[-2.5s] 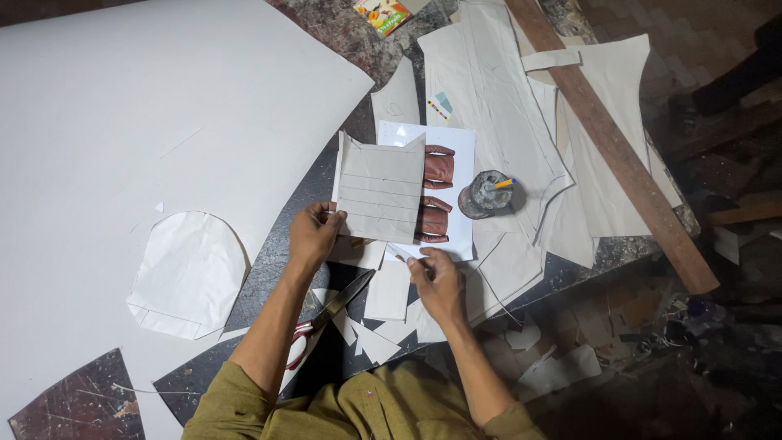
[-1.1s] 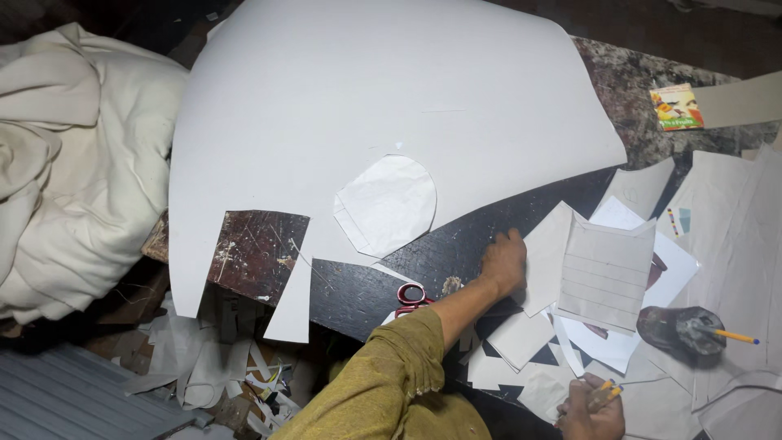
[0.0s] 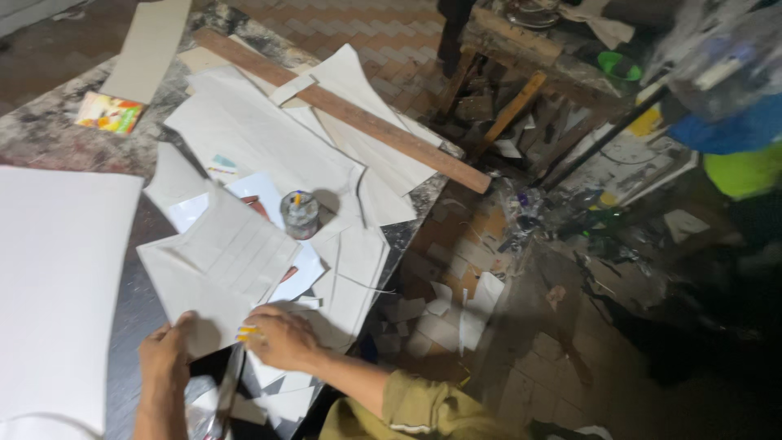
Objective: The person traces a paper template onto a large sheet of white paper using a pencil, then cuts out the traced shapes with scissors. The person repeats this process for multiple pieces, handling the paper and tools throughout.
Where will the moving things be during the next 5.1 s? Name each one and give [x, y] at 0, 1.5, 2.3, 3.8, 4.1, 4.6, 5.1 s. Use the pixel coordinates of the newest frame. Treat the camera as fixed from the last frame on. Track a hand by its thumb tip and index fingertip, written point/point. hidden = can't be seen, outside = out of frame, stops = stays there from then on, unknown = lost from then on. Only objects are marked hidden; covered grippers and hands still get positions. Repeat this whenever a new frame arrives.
yellow pens taped together: [249, 332] [124, 332] [114, 341] outside outside outside [22, 429]
plain angular paper template: [195, 293] outside outside outside outside outside outside
left hand: [192, 311]/[195, 323] [89, 430]/[27, 428] [89, 435]/[26, 431] [98, 428]/[61, 425] [107, 420]/[74, 419] [105, 424]/[50, 424] outside
right hand: [253, 340]/[253, 319] [124, 356]/[134, 347] [117, 365]/[128, 358] outside outside outside outside

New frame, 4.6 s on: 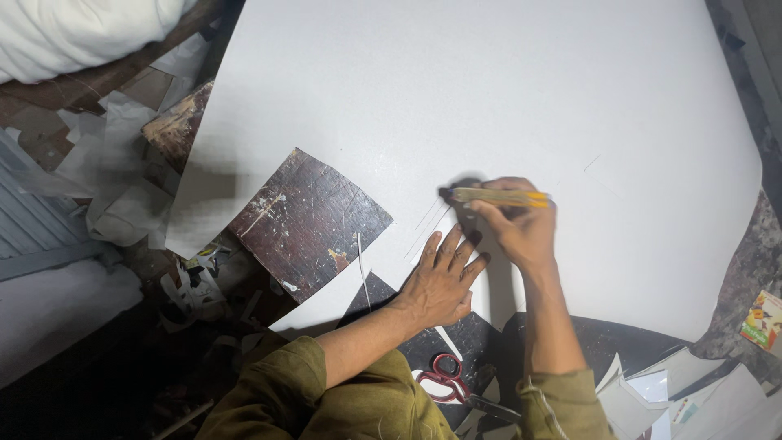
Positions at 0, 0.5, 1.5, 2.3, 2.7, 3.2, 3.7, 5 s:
yellow pens taped together: [499, 197] [503, 265] [457, 274] [453, 272] [455, 271] [453, 271] [455, 271] [414, 254]
plain angular paper template: [489, 263] [479, 251] [483, 239] [475, 239] [477, 237] [476, 236] [478, 236] [467, 235]
left hand: [467, 295]/[480, 254] [450, 310]/[461, 274] [419, 218]/[436, 200] [425, 203]/[433, 196] [424, 201]/[434, 195] [425, 200]/[435, 193] [424, 202]/[437, 194] [422, 207]/[449, 213]
right hand: [482, 202]/[497, 187] [474, 262]/[497, 244] [427, 273]/[450, 260] [424, 270]/[449, 256] [423, 269]/[448, 256] [422, 268]/[448, 256] [423, 268]/[449, 258] [400, 242]/[411, 227]

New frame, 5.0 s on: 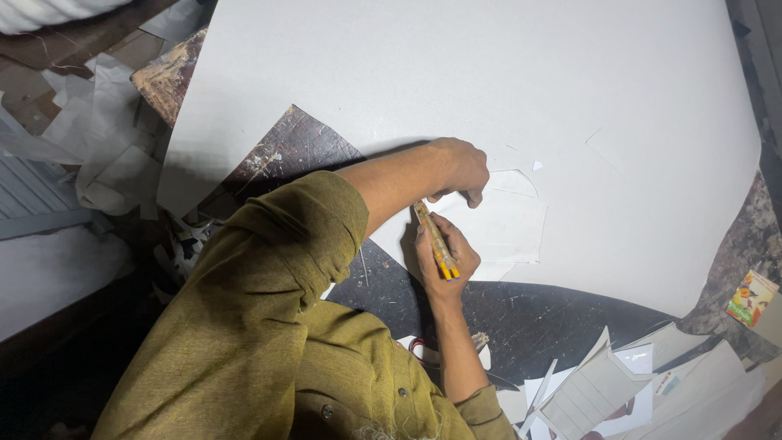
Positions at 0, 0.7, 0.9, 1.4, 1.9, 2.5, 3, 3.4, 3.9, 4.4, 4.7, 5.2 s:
yellow pens taped together: [436, 242] [433, 239] [433, 269] [458, 267] [466, 249] [467, 252] [468, 252] [468, 252] [469, 251] [467, 254] [475, 274] [443, 269]
plain angular paper template: [491, 227] [491, 227] [491, 227] [488, 222] [498, 198] [501, 196] [500, 196] [501, 198] stops
left hand: [442, 195]/[468, 203] [466, 202]/[465, 198] [466, 199]/[466, 198] [438, 207]/[463, 201] [429, 227]/[443, 216] [428, 224]/[442, 216] [427, 221]/[444, 215] [427, 220]/[445, 212] [427, 220]/[443, 213] [429, 217]/[436, 215] [441, 206]/[463, 208] [432, 212]/[479, 208]
right hand: [422, 229]/[433, 215] [419, 223]/[428, 216] [418, 255]/[426, 244] [440, 266]/[469, 244] [443, 255]/[483, 230] [453, 251]/[485, 230] [452, 250]/[485, 231] [452, 248]/[486, 232] [453, 249]/[487, 231] [452, 252]/[483, 235] [479, 266]/[480, 246] [437, 261]/[439, 244]

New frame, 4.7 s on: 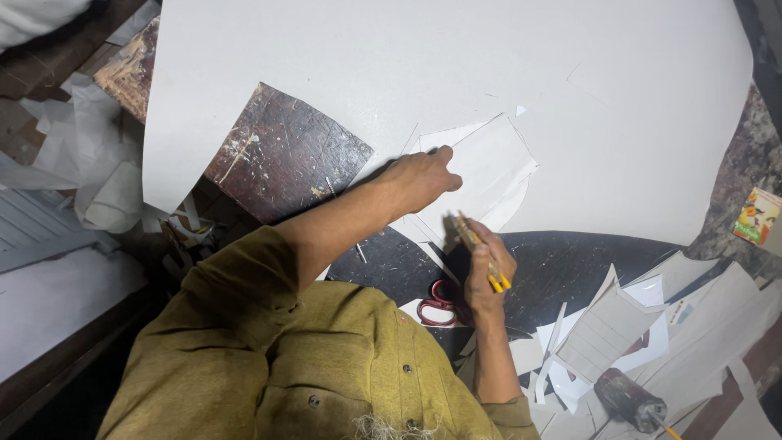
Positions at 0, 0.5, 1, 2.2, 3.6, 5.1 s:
red-handled scissors: [442, 307] [442, 307] [442, 307] [442, 307] [470, 350] [414, 288]
yellow pens taped together: [480, 253] [442, 252] [462, 273] [627, 287] stops
left hand: [421, 190]/[445, 189] [412, 197]/[460, 185] [413, 187]/[459, 183] [276, 273]/[276, 253] [348, 243]/[346, 174] [390, 248]/[381, 222]
right hand: [466, 246]/[467, 224] [422, 246]/[423, 229] [444, 264]/[444, 251] [549, 335]/[590, 329] [448, 365]/[436, 367] [429, 309]/[415, 328]

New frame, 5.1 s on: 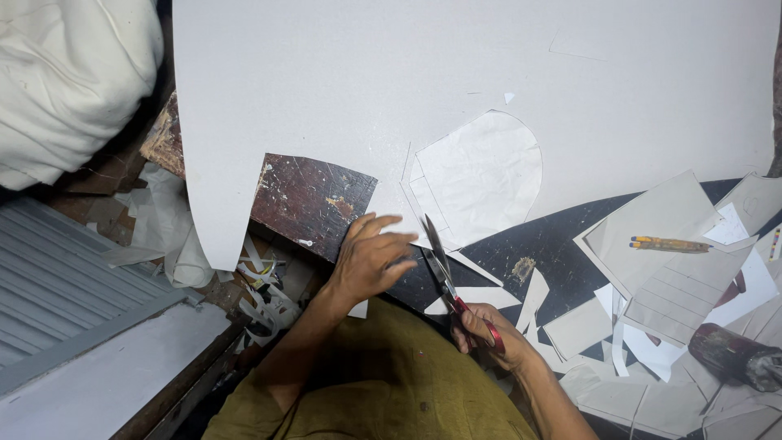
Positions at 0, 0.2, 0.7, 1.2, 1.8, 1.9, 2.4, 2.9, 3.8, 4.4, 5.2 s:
red-handled scissors: [453, 297] [455, 293] [453, 289] [451, 293] [440, 265] [440, 266] [436, 282] [423, 296] [420, 293] [410, 338] [420, 320]
large white paper sheet: [452, 86] [452, 86] [454, 94] [447, 96] [436, 91] [436, 94] [473, 81] [412, 109] [394, 109] [415, 130] [400, 133]
left hand: [419, 263]/[407, 241] [410, 266]/[393, 253] [410, 245]/[413, 241] [409, 245]/[411, 242] [405, 240]/[410, 238] [406, 240]/[410, 238] [394, 236]/[403, 205] [402, 242]/[385, 264] [397, 238]/[385, 257] [421, 249]/[426, 256] [425, 247]/[431, 256]
right hand: [468, 313]/[461, 334] [467, 313]/[464, 333] [459, 309]/[463, 329] [447, 317]/[461, 336] [433, 288]/[451, 307] [431, 286]/[449, 305] [430, 296]/[437, 322] [414, 317]/[407, 339] [403, 313]/[404, 335] [398, 364]/[375, 389] [403, 327]/[382, 351]

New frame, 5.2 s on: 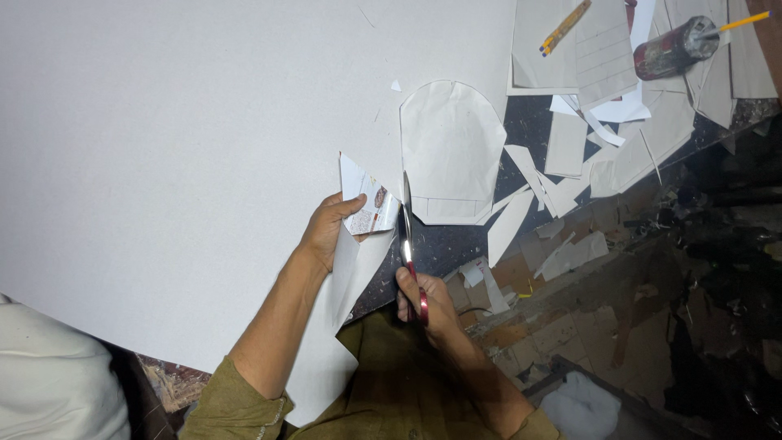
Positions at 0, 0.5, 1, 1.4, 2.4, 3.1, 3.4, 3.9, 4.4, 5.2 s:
red-handled scissors: [409, 257] [409, 253] [408, 253] [409, 226] [414, 187] [518, 288] [563, 253] [560, 239] [556, 232] [537, 243]
large white paper sheet: [238, 147] [234, 150] [239, 147] [234, 134] [253, 110] [306, 106] [366, 106] [365, 102] [344, 125] [358, 102]
rounded white paper pattern: [452, 152] [452, 152] [452, 152] [452, 152] [452, 152] [452, 152] [452, 152] [439, 179] [422, 186] [410, 170]
left hand: [363, 199]/[376, 200] [364, 198]/[377, 198] [364, 198]/[377, 198] [366, 201]/[377, 199] [365, 204]/[376, 204] [370, 248]/[362, 207] [480, 233]/[520, 187] [512, 224]/[507, 154] [495, 237]/[496, 164] [481, 237]/[441, 188]
right hand: [402, 272]/[402, 301] [400, 270]/[401, 298] [399, 263]/[403, 293] [399, 241]/[401, 265] [408, 188]/[405, 222] [519, 317]/[521, 335] [568, 276]/[568, 295] [589, 235]/[577, 268] [575, 239]/[566, 265] [569, 239]/[562, 266]

